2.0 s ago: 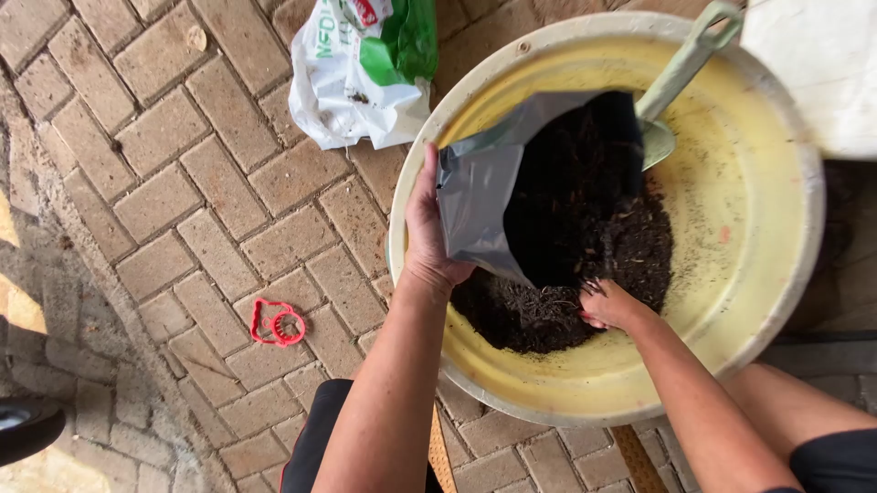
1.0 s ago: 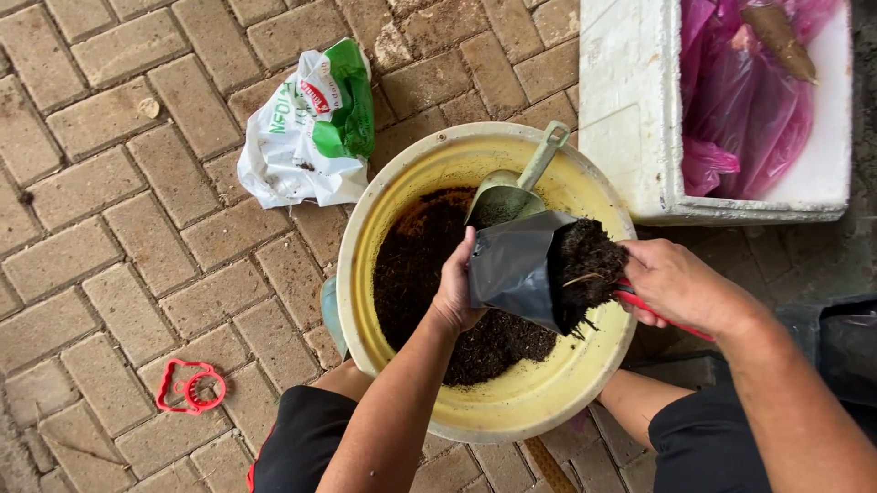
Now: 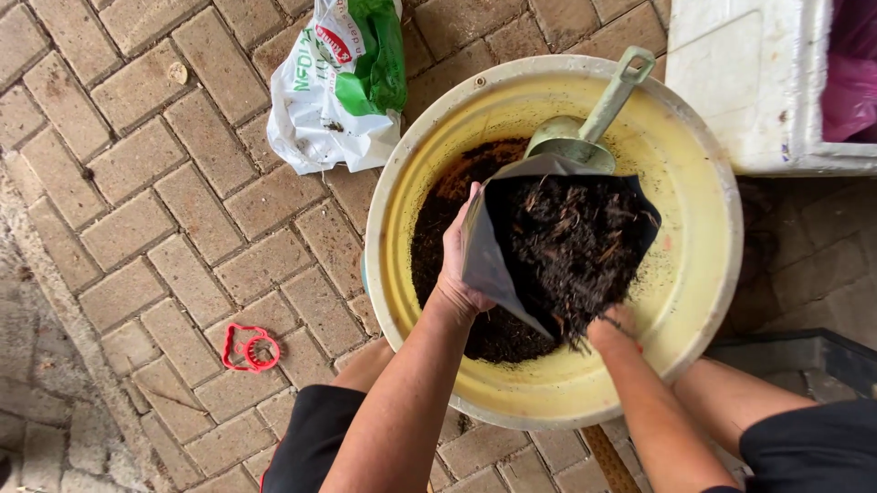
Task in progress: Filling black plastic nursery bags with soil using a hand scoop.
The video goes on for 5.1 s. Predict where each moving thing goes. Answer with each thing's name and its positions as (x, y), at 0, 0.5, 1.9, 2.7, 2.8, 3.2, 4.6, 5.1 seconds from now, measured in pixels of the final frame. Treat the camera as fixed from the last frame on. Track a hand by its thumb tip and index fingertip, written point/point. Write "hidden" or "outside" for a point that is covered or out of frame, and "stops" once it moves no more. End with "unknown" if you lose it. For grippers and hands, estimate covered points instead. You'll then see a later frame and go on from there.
black nursery bag filled with soil: (559, 246) (541, 235) (612, 355) (632, 403) (646, 389) (628, 356) (686, 376) outside
red-handled trowel: (650, 314) (619, 323) stops
left hand: (470, 182)/(516, 187) (461, 192)/(512, 206) (531, 315)/(572, 286) (543, 333)/(591, 313) (550, 332)/(595, 313) (523, 320)/(562, 294) (621, 368)/(664, 308) outside
right hand: (599, 317)/(602, 320) (654, 269)/(618, 266) (764, 361)/(742, 344) (683, 358)/(677, 355) (698, 345)/(700, 338) (745, 398)/(740, 416) outside/(838, 414) outside

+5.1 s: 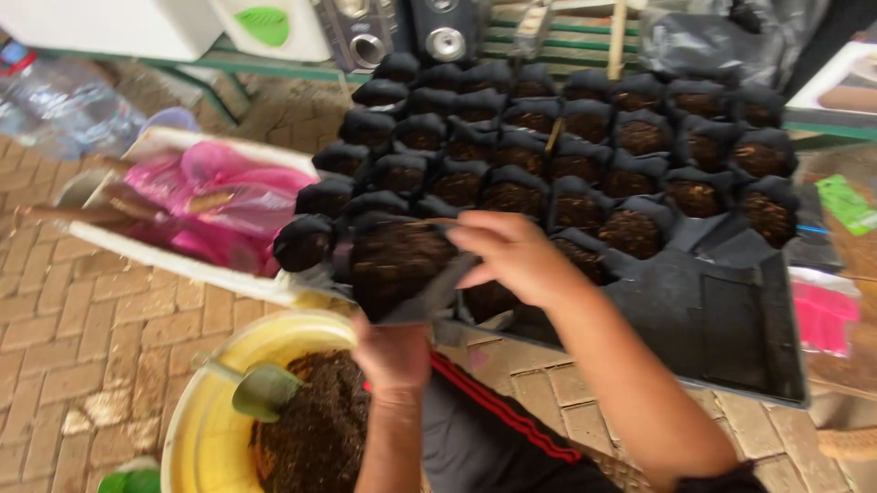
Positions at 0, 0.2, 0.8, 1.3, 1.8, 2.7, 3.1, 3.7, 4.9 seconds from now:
black nursery bag filled with soil: (404, 268) (655, 273) (703, 258) (717, 253) (713, 246) stops
left hand: (360, 301)/(379, 265) (564, 281)/(590, 271) (654, 286)/(634, 283) (662, 257)/(660, 287) (218, 381)/(236, 359) (213, 479)/(223, 430) (168, 469)/(215, 423) (620, 291)/(641, 266) (659, 279)/(678, 256)
right hand: (461, 235)/(454, 229) (716, 255)/(717, 246) (743, 254)/(733, 255) (755, 267)/(723, 268) (760, 262)/(737, 262) (257, 407)/(263, 431) (224, 435)/(231, 427) (763, 255)/(769, 266) (729, 297)/(743, 286)

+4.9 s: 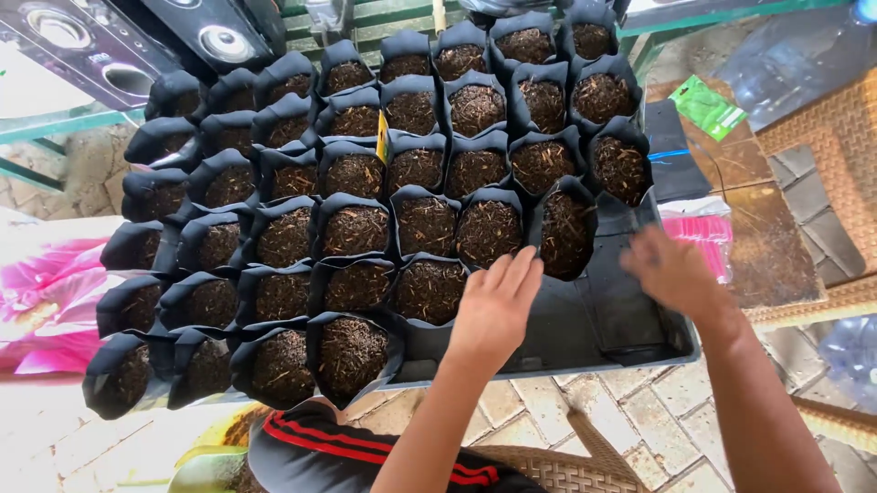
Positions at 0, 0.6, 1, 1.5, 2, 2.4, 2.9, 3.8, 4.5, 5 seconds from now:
black plastic nursery bag: (630, 318) (623, 297) (651, 255) (620, 268) (609, 321) (493, 325) (453, 354) (309, 342) outside outside
flat black nursery bag: hidden hidden (708, 309) (650, 292) (639, 347) (716, 194) (683, 188) (696, 209) (696, 209) hidden
left hand: (519, 294)/(531, 263) (411, 342)/(413, 326) (370, 360)/(374, 345) (639, 388)/(601, 315) (580, 346)/(573, 324) (476, 336)/(483, 333) (446, 349)/(444, 341) (318, 330)/(321, 324) outside outside
right hand: (609, 260)/(622, 239) (630, 299)/(640, 284) (697, 267)/(676, 271) (648, 305)/(642, 295) (650, 320)/(634, 326) (720, 237)/(719, 232) (675, 234)/(674, 200) (382, 366)/(376, 356) outside outside

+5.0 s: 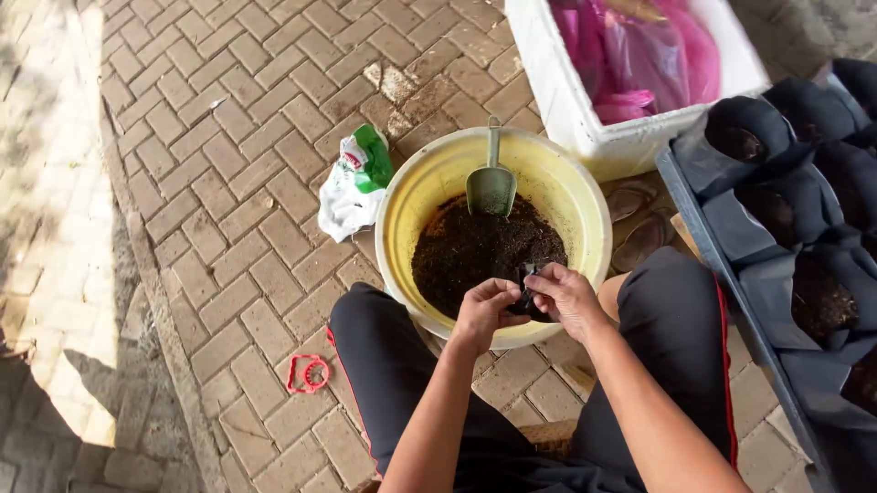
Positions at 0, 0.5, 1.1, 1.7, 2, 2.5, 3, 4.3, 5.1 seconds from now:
black plastic nursery bag: (529, 294) (514, 275) (520, 278) (516, 278) (519, 273) (522, 259) (524, 261) (516, 246) (478, 217)
left hand: (512, 288)/(514, 291) (489, 293)/(501, 294) (504, 302)/(516, 276) (486, 273)/(486, 248) (492, 277)/(507, 271) (496, 269)/(512, 239) (513, 266)/(531, 260) (471, 220)/(485, 219) (456, 216)/(465, 215)
right hand: (528, 280)/(535, 285) (534, 285)/(538, 291) (527, 286)/(536, 294) (544, 291)/(548, 295) (556, 283)/(560, 280) (518, 258)/(512, 252) (548, 290)/(542, 287) (528, 277)/(514, 252) (472, 220)/(473, 218)

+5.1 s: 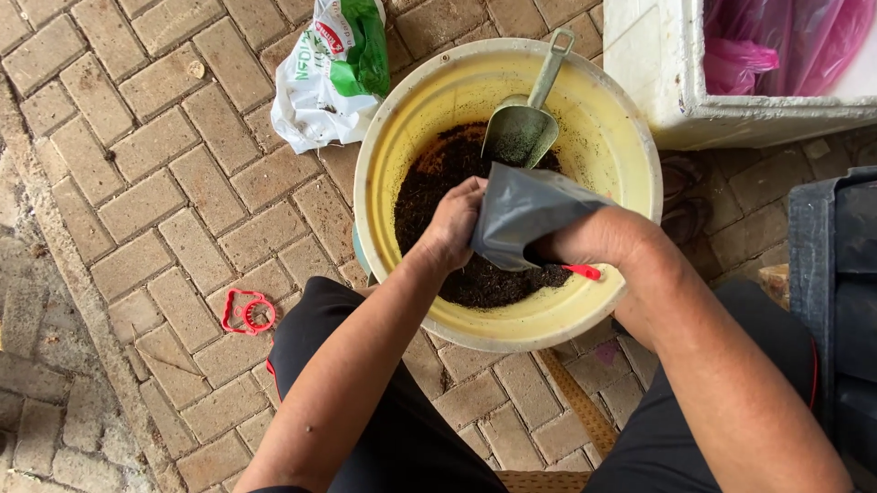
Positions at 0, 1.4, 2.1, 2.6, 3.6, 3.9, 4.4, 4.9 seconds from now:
black plastic nursery bag: (528, 215) (507, 97) (492, 86) (489, 87) (498, 99) (491, 105) stops
left hand: (487, 191)/(499, 192) (402, 100)/(420, 96) (398, 101)/(413, 92) (397, 100)/(416, 91) (406, 97)/(423, 87) (407, 106)/(421, 91) (419, 105)/(430, 91) (410, 102)/(425, 89)
right hand: (530, 237)/(529, 228) (513, 201)/(521, 204) (446, 190)/(446, 181) (485, 219)/(478, 204) (470, 246)/(456, 228) (432, 189)/(438, 171) (460, 221)/(449, 213) (429, 178)/(435, 160)

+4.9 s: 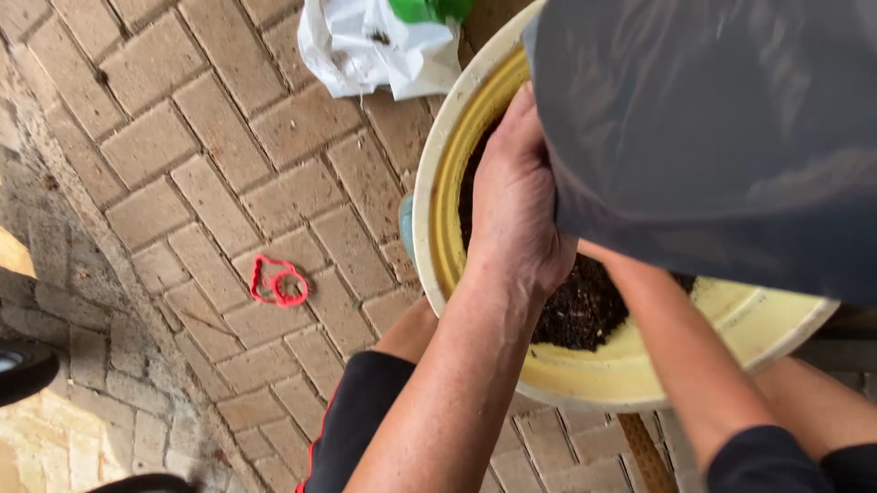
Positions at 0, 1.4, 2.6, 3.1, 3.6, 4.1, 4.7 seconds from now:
red-handled trowel: hidden hidden hidden (619, 285) (605, 305) (593, 322) hidden
black plastic nursery bag: (706, 137) (708, 142) (710, 137) (720, 140) (724, 141) (726, 140) (704, 155)
left hand: (551, 105)/(575, 68) (562, 119)/(579, 107) (558, 105)/(587, 98) (570, 101)/(601, 97) (570, 94)/(601, 101) (575, 87)/(609, 98) (582, 97)/(609, 101)
right hand: (529, 181)/(539, 148) (579, 167)/(558, 141) (593, 297)/(567, 281) (653, 290)/(641, 281) (570, 321)/(566, 321) (615, 343)/(600, 334) (602, 274)/(615, 281)

